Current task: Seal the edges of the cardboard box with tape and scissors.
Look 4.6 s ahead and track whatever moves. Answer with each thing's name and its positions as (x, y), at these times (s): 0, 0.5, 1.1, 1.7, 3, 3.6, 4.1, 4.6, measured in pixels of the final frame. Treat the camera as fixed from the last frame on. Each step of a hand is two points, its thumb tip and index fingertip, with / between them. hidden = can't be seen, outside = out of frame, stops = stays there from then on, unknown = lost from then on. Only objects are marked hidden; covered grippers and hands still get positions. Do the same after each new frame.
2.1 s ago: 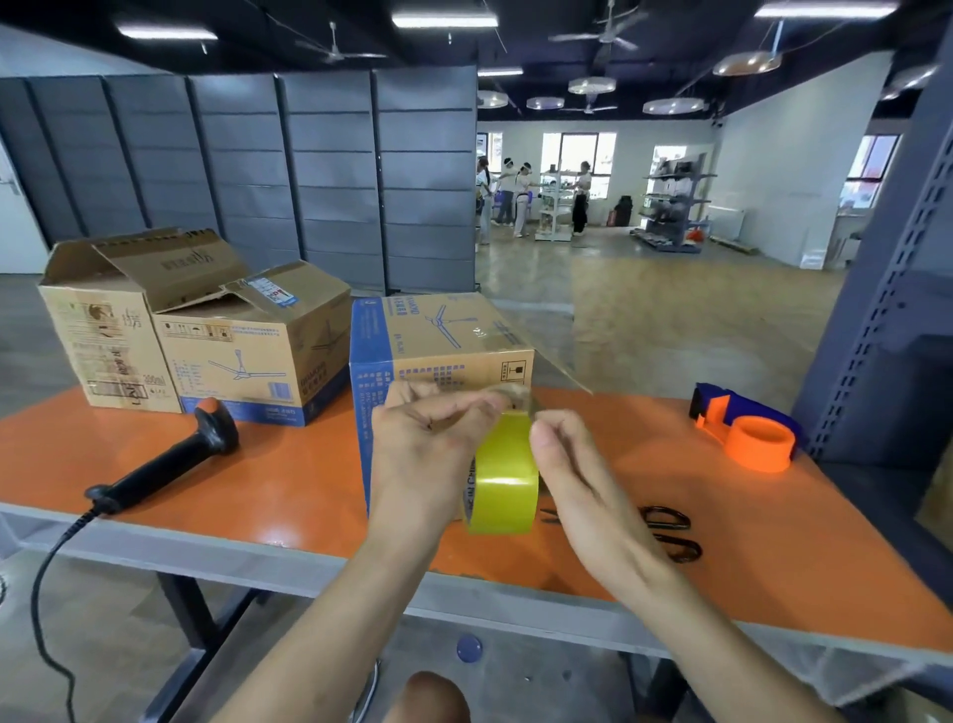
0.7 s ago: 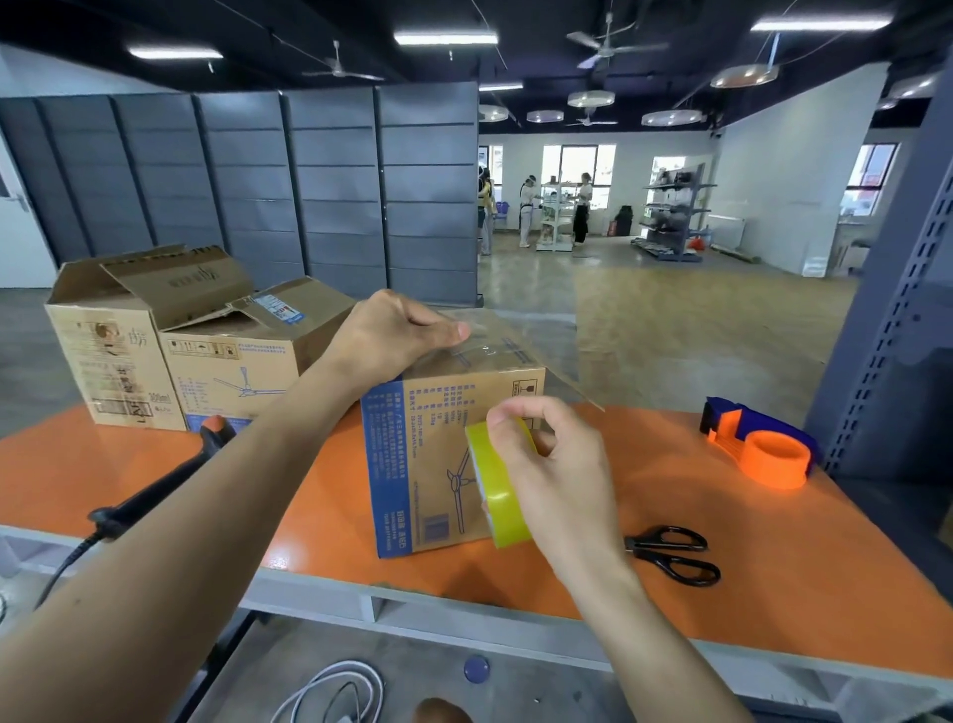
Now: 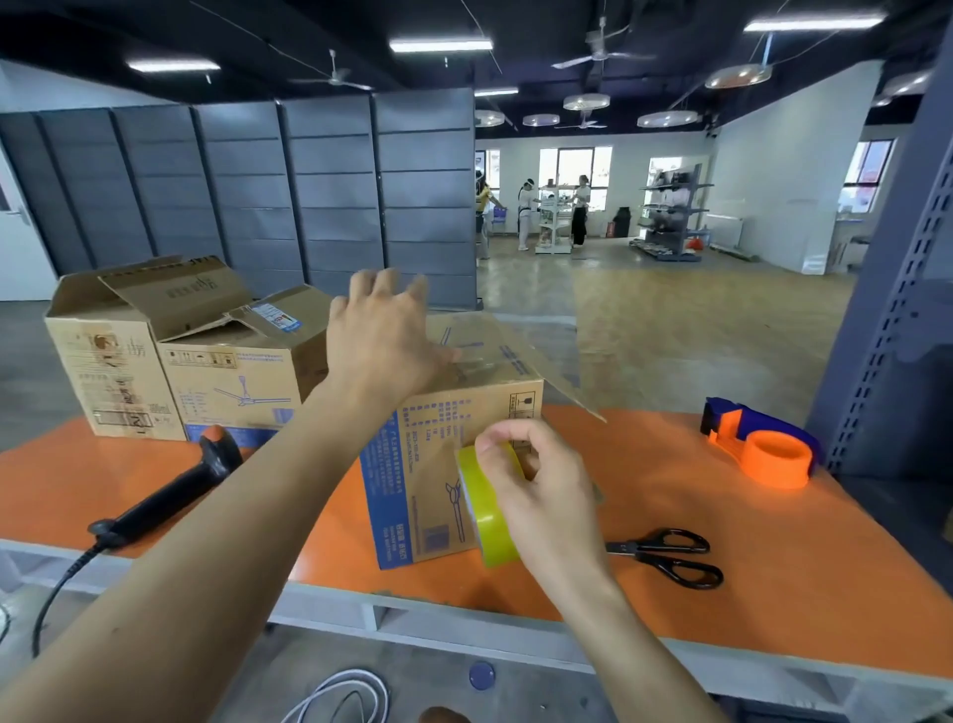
yellow tape roll: (493, 504) (496, 486) (486, 492) (478, 487) (469, 520) stops
black scissors: (655, 553) (655, 553) (655, 553) (655, 553) (655, 553) (652, 564) (585, 509) (596, 473)
left hand: (462, 347)/(424, 299) (491, 368)/(503, 348) (459, 420)/(463, 425) (485, 369)/(491, 365) (467, 461)/(472, 461) (475, 456)/(478, 457) (467, 460)/(479, 464) (464, 457)/(475, 459)
right hand: (484, 442)/(483, 443) (490, 433)/(488, 423) (488, 468)/(503, 428) (480, 476)/(498, 432) (629, 564)/(585, 531) (677, 576)/(648, 548) (623, 513)/(587, 493) (616, 509)/(589, 468)

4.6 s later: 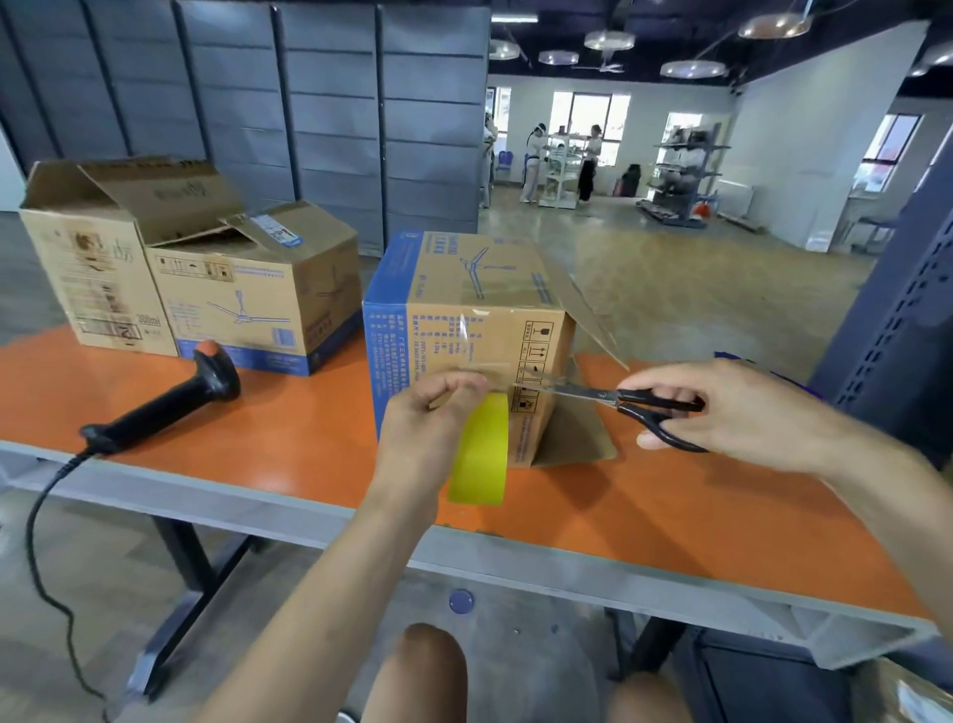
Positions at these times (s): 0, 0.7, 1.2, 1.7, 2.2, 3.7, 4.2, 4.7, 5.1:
yellow tape roll: (478, 449) (479, 451) (470, 455) (469, 449) (470, 446) (328, 397) (356, 412) (361, 399) (359, 380)
cardboard box with blue stripe: (469, 346) (469, 346) (469, 346) (469, 346) (469, 346) (469, 338) (487, 334) (479, 343) (472, 350)
black scissors: (622, 400) (589, 379) (609, 434) (628, 485) (595, 490) stops
left hand: (478, 382)/(489, 385) (490, 382)/(496, 387) (486, 387)/(495, 392) (488, 375)/(497, 387) (489, 371)/(499, 383) (354, 334)/(340, 347) (405, 369)/(373, 367) (405, 334)/(377, 348) (393, 310)/(374, 330)
right hand: (631, 442)/(607, 400) (607, 416)/(576, 371) unknown

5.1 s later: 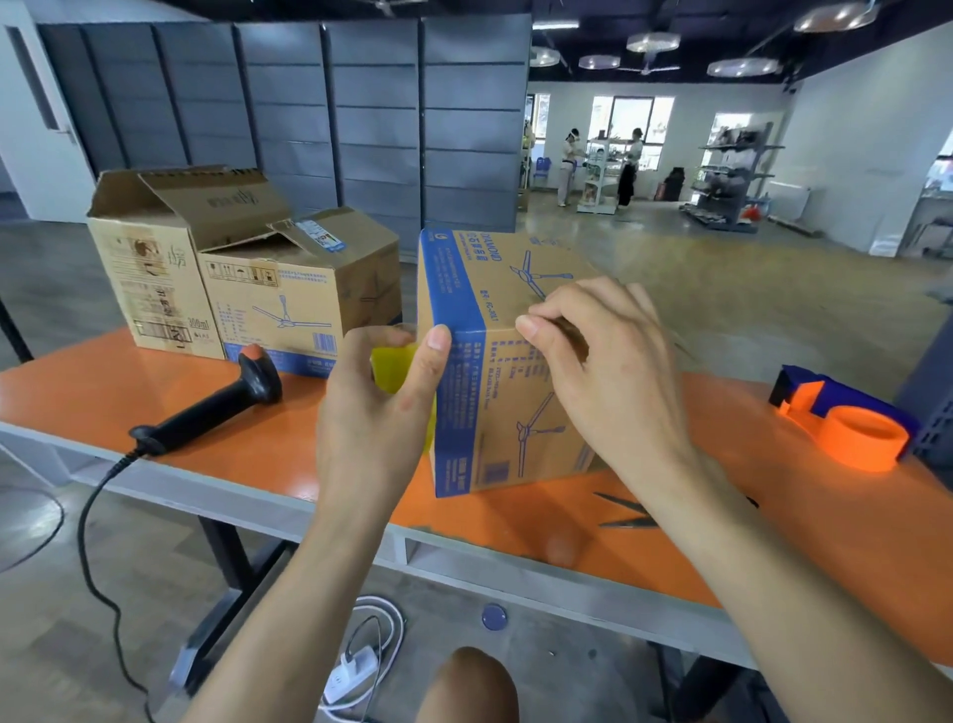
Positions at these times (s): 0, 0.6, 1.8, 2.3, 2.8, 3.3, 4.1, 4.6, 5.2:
yellow tape roll: (402, 391) (448, 467) (555, 430) (544, 391) (534, 392) (536, 387) (531, 396) stops
left hand: (441, 315)/(418, 337) (466, 402)/(474, 402) (552, 244)/(560, 258) (512, 235)/(509, 251) (497, 241)/(498, 258) (507, 227)/(506, 254) (500, 256)/(498, 277) (511, 273)/(447, 210) (506, 290)/(522, 291)
right hand: (534, 314)/(538, 327) (579, 347)/(552, 304) (564, 366)/(586, 327) (544, 326)/(549, 309) (536, 330)/(534, 314) (541, 327)/(539, 308) (536, 345)/(531, 320) stops

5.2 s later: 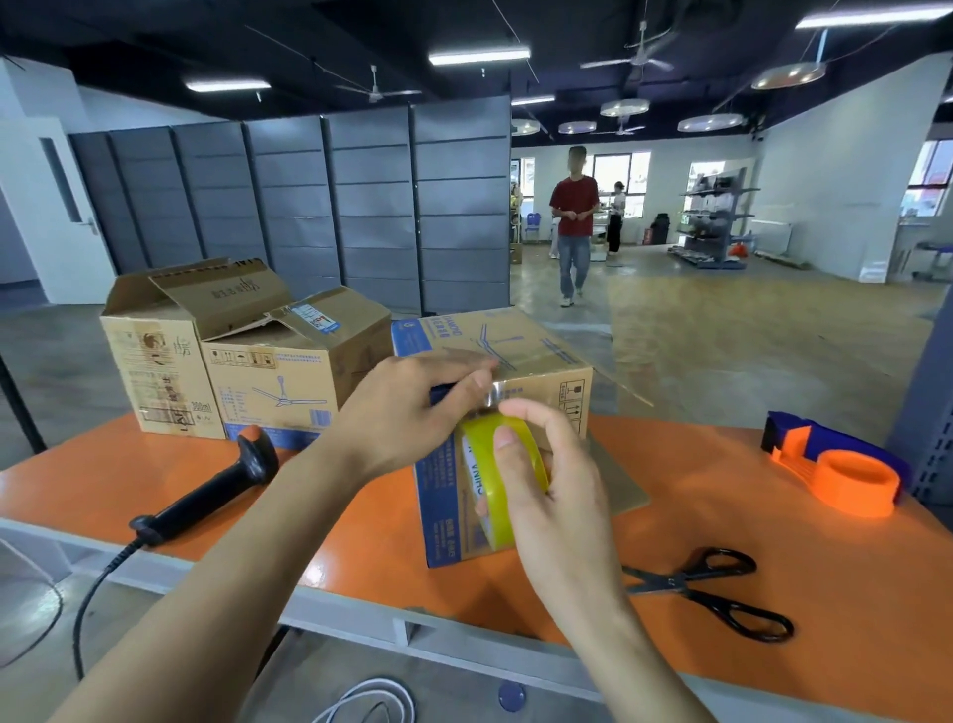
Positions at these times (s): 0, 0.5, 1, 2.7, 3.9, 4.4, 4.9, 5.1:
yellow tape roll: (502, 480) (499, 483) (496, 509) (496, 502) (460, 493) (459, 495) (446, 502) (443, 502)
black scissors: (697, 587) (697, 587) (697, 587) (686, 592) (588, 441) (562, 422) (605, 441) (638, 527)
left hand: (479, 372)/(496, 369) (488, 371)/(494, 365) (490, 394)/(494, 351) (474, 435)/(485, 434) (461, 427)/(470, 439) stops
right hand: (503, 431)/(496, 405) (502, 435)/(496, 403) (495, 465)/(506, 425) (728, 583)/(668, 543) (613, 460)/(583, 436) (588, 436)/(557, 414) (634, 461)/(606, 444) (676, 527)/(649, 507)

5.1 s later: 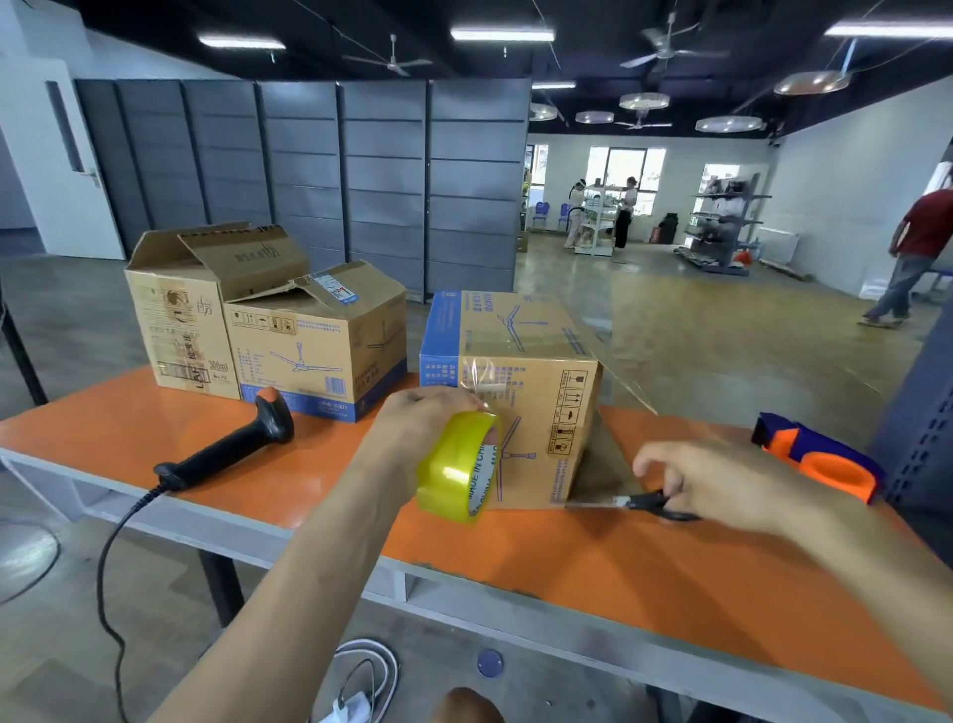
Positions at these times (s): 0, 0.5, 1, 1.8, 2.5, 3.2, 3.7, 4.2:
yellow tape roll: (459, 467) (449, 489) (434, 475) (444, 468) (483, 489) (438, 435) (450, 428) (457, 429)
black scissors: (634, 504) (617, 535) stops
left hand: (483, 401)/(488, 406) (476, 428)/(482, 430) (453, 410)/(461, 404) (449, 406)/(460, 398) (471, 406)/(484, 404) (442, 311)/(446, 311) (447, 305)/(452, 307) (454, 305)/(458, 305)
right hand: (668, 507)/(645, 488) (496, 328)/(482, 325) (465, 355)/(479, 336) (498, 381)/(500, 327) (471, 483)/(513, 402) (441, 392)/(453, 355) (457, 378)/(452, 359) (467, 379)/(458, 358)

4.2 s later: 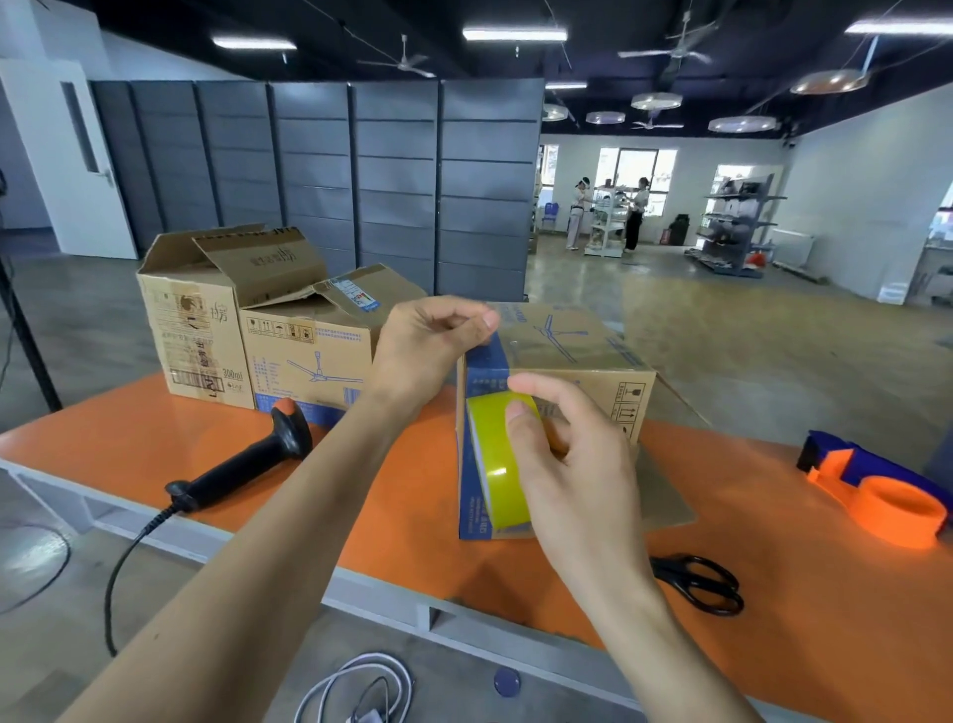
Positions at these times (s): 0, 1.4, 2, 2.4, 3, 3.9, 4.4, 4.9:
yellow tape roll: (505, 461) (478, 466) (485, 473) (485, 468) (478, 491) stops
black scissors: (681, 578) (681, 578) (681, 578) (681, 578) (681, 578) (681, 578) (682, 580) (689, 616)
left hand: (492, 317)/(497, 317) (474, 336)/(466, 289) (475, 354)/(499, 350) (465, 331)/(490, 318) (480, 376)/(503, 357) (486, 430)/(487, 435) (498, 422)/(497, 431) (494, 431)/(497, 428)
right hand: (517, 404)/(505, 380) (483, 436)/(479, 404) (492, 441)/(489, 410) (494, 437)/(490, 403) (485, 438)/(486, 409) (626, 547)/(594, 530) (722, 603)/(664, 558) (722, 631)/(685, 596)

